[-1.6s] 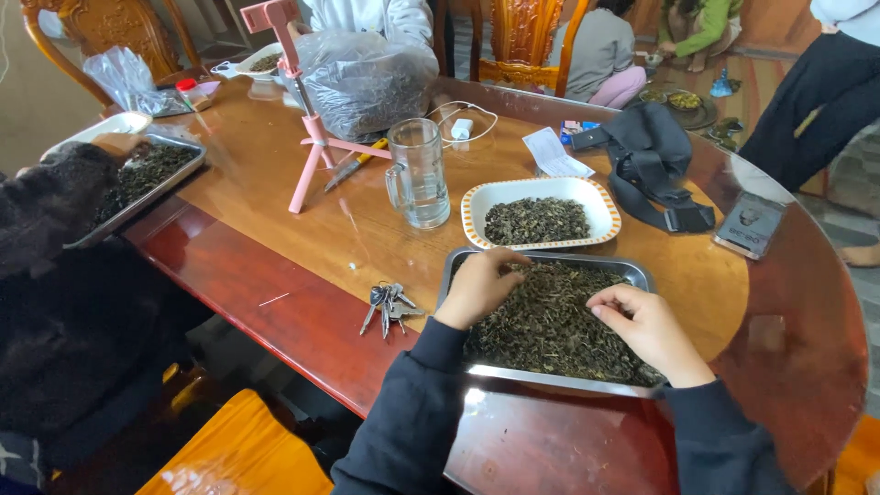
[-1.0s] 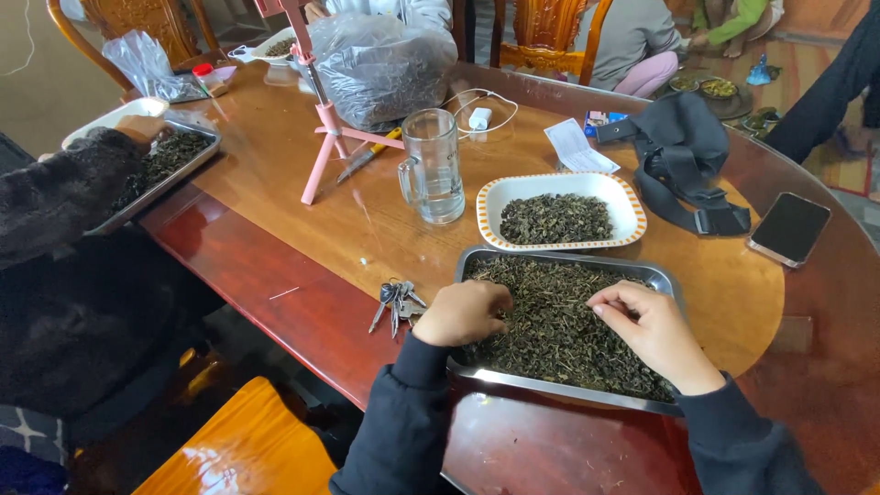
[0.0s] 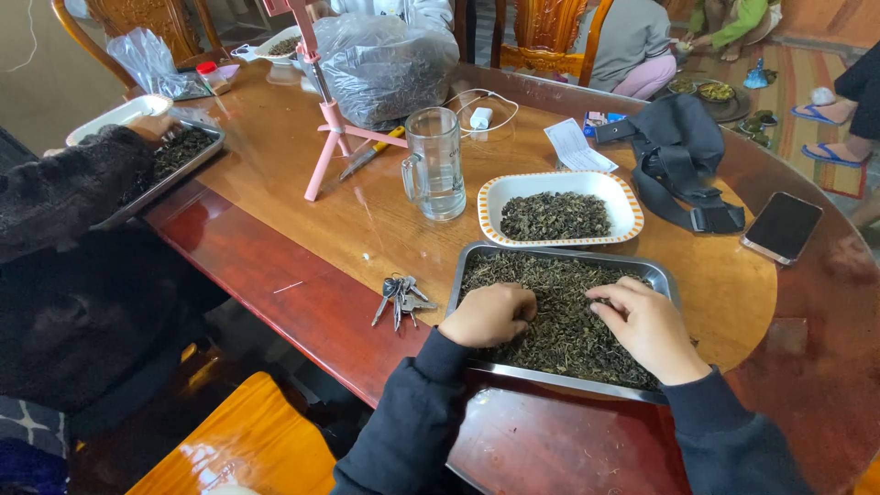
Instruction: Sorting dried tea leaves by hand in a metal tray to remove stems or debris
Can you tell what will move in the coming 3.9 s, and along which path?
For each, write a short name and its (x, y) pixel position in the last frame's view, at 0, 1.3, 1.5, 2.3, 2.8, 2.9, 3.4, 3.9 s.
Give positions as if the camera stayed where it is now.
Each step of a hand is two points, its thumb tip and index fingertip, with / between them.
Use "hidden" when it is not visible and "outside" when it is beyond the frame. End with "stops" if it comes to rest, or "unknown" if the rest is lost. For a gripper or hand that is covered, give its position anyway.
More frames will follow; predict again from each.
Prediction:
small bunch of dried tea leaves and stems: hidden (592, 288) (607, 295) (633, 294) (651, 293) stops
left hand: (525, 325)/(527, 317) (516, 282)/(519, 278) (513, 286)/(521, 282) (532, 316)/(533, 302) (529, 299)/(533, 298) (528, 297)/(532, 296) (505, 264)/(512, 266) (539, 287)/(548, 295)
right hand: (596, 309)/(587, 298) (593, 295)/(590, 287) (609, 291)/(607, 282) (555, 314)/(552, 311) (646, 273)/(642, 273) (643, 288)/(641, 276) (606, 341)/(608, 336) (650, 291)/(646, 278)

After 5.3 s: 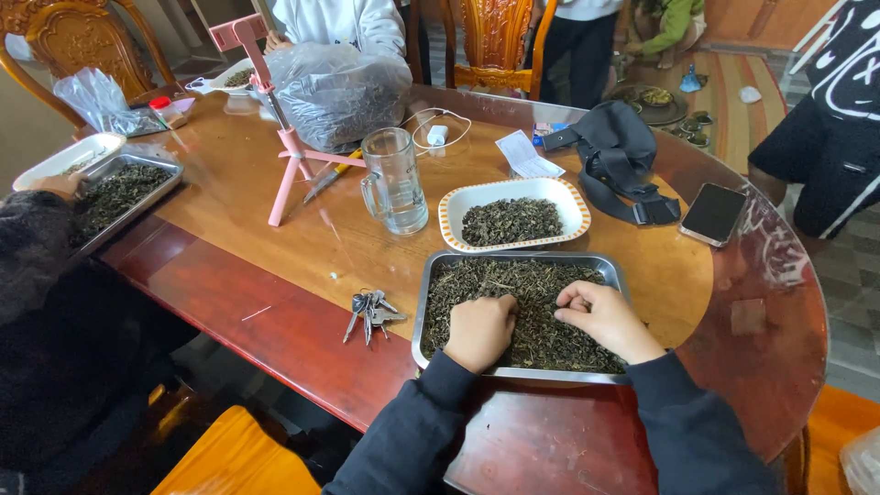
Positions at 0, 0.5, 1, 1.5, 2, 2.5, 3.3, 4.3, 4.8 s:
small bunch of dried tea stems: hidden hidden hidden hidden (479, 282) (480, 284) (482, 286) (484, 291) (498, 297)
left hand: (511, 316)/(509, 317) (542, 314)/(548, 308) (529, 312)/(528, 309) (500, 292)/(498, 291) (484, 285)/(485, 285) (496, 330)/(501, 326) (482, 279)/(492, 279) (502, 287)/(505, 288) (567, 341)/(567, 330)
right hand: (560, 318)/(559, 306) (572, 297)/(572, 292) (576, 292)/(573, 288) (547, 307)/(549, 301) (583, 288)/(579, 278) (568, 289)/(561, 285) (536, 311)/(527, 300) (596, 276)/(595, 272) (593, 278)/(584, 268)

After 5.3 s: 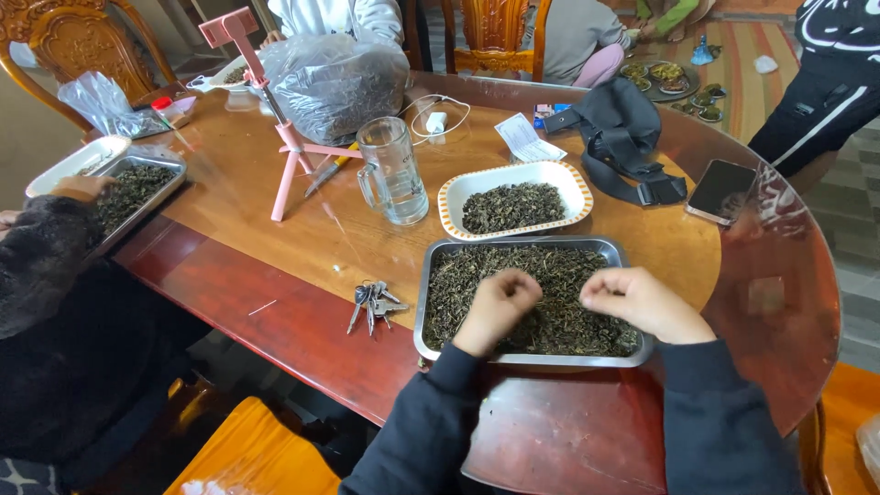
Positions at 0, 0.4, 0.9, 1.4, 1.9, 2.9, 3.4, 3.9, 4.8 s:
small bunch of dried tea stems: (512, 289) (504, 291) hidden hidden hidden hidden hidden (482, 283) hidden
left hand: (539, 290)/(543, 289) (510, 280)/(510, 276) (546, 328)/(551, 322) (522, 298)/(523, 293) (549, 348)/(553, 349) (516, 309)/(519, 306) (518, 305)/(518, 299) (488, 265)/(492, 268) (511, 333)/(514, 326)
right hand: (583, 296)/(580, 301) (579, 335)/(580, 330) (593, 281)/(588, 292) (576, 341)/(578, 351) (587, 283)/(577, 279) (586, 283)/(584, 280) (597, 267)/(593, 263) (576, 297)/(573, 291) (561, 304)/(555, 303)

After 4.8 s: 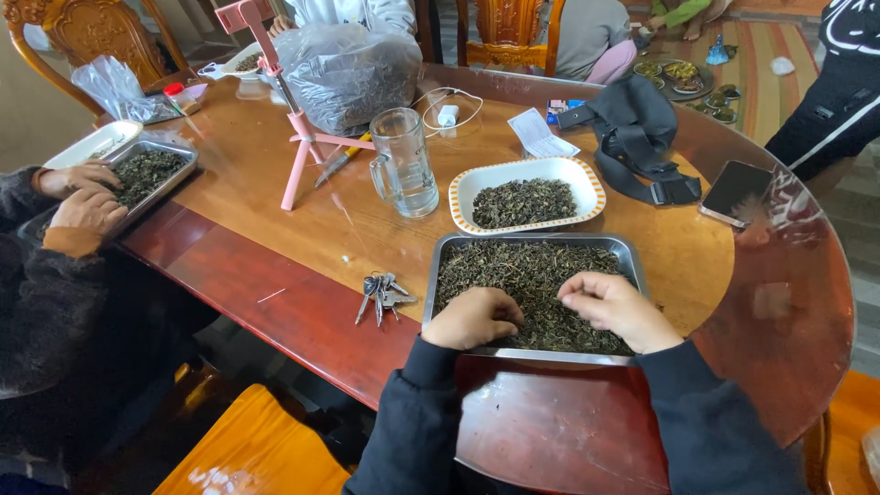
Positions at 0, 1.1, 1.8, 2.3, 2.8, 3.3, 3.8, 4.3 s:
left hand: (518, 329)/(521, 322) (497, 267)/(501, 270) (476, 258)/(476, 257) (510, 288)/(497, 288) (492, 281)/(493, 284) (495, 280)/(492, 280) (498, 264)/(495, 276) (506, 267)/(493, 291)
right hand: (569, 301)/(563, 300) (578, 288)/(572, 288) (570, 290)/(562, 287) (569, 289)/(560, 288) (578, 281)/(570, 279) (576, 282)/(568, 280) (541, 310)/(531, 304) (522, 328)/(522, 324)

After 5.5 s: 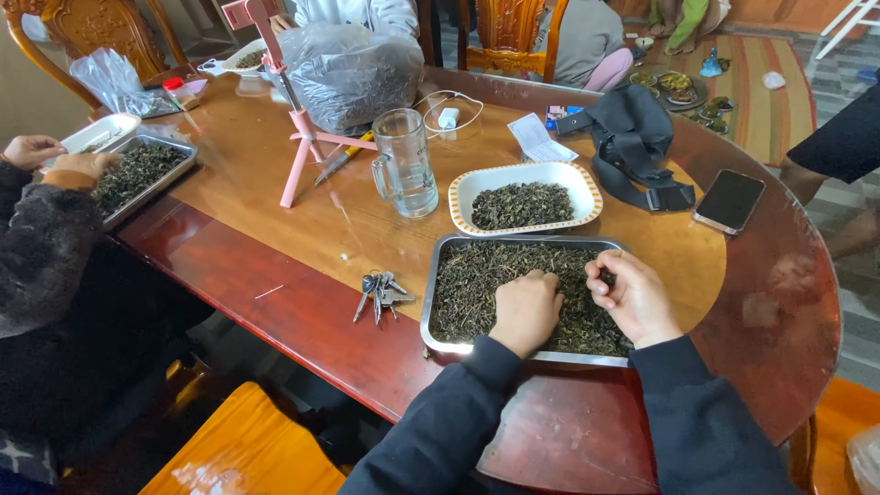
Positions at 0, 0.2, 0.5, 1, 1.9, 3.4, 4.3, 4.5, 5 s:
small bunch of dried tea leaves and stems: (605, 278) (612, 280) hidden hidden hidden (569, 186) hidden hidden hidden
left hand: (559, 299)/(551, 293) (541, 287)/(539, 282) (526, 283)/(525, 279) (529, 277)/(531, 272) (529, 293)/(531, 282) (497, 255)/(496, 257) (494, 185)/(503, 178) (482, 197)/(491, 188) (454, 238)/(464, 230)
right hand: (603, 257)/(601, 262) (602, 259)/(599, 259) (589, 278)/(586, 275) (591, 282)/(590, 281) (589, 280)/(588, 278) (563, 163)/(561, 163) (633, 251)/(625, 243) (600, 262)/(590, 254) (497, 326)/(475, 312)

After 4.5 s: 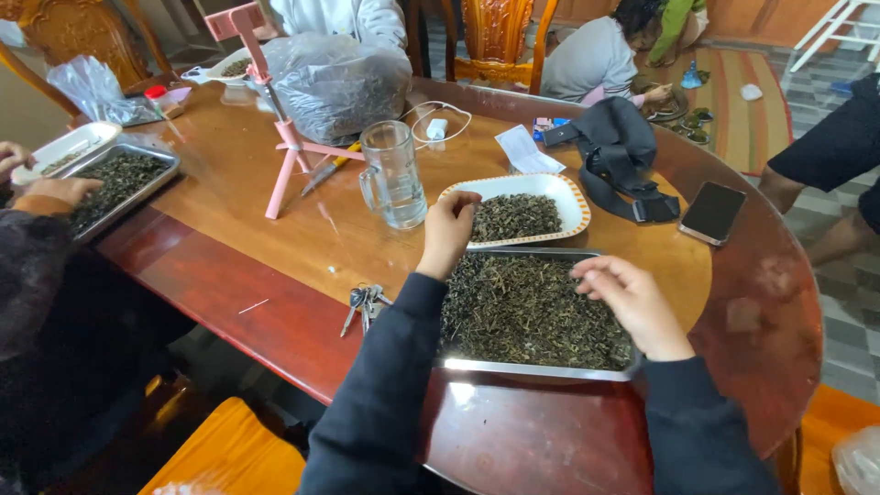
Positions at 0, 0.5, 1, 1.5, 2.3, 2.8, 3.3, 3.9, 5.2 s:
left hand: (471, 208)/(480, 199) (443, 249)/(453, 242) (467, 265)/(472, 262) (495, 307)/(497, 305) (514, 327)/(512, 306) (472, 273)/(471, 258) (484, 279)/(487, 276) (505, 320)/(501, 312) (447, 267)/(454, 263)
right hand: (589, 274)/(579, 266) (487, 338)/(465, 324) (554, 284)/(538, 284) (536, 327)/(529, 314) (575, 286)/(570, 280) (553, 283)/(548, 275) (572, 273)/(569, 268) (576, 266)/(572, 259) (514, 345)/(516, 343)

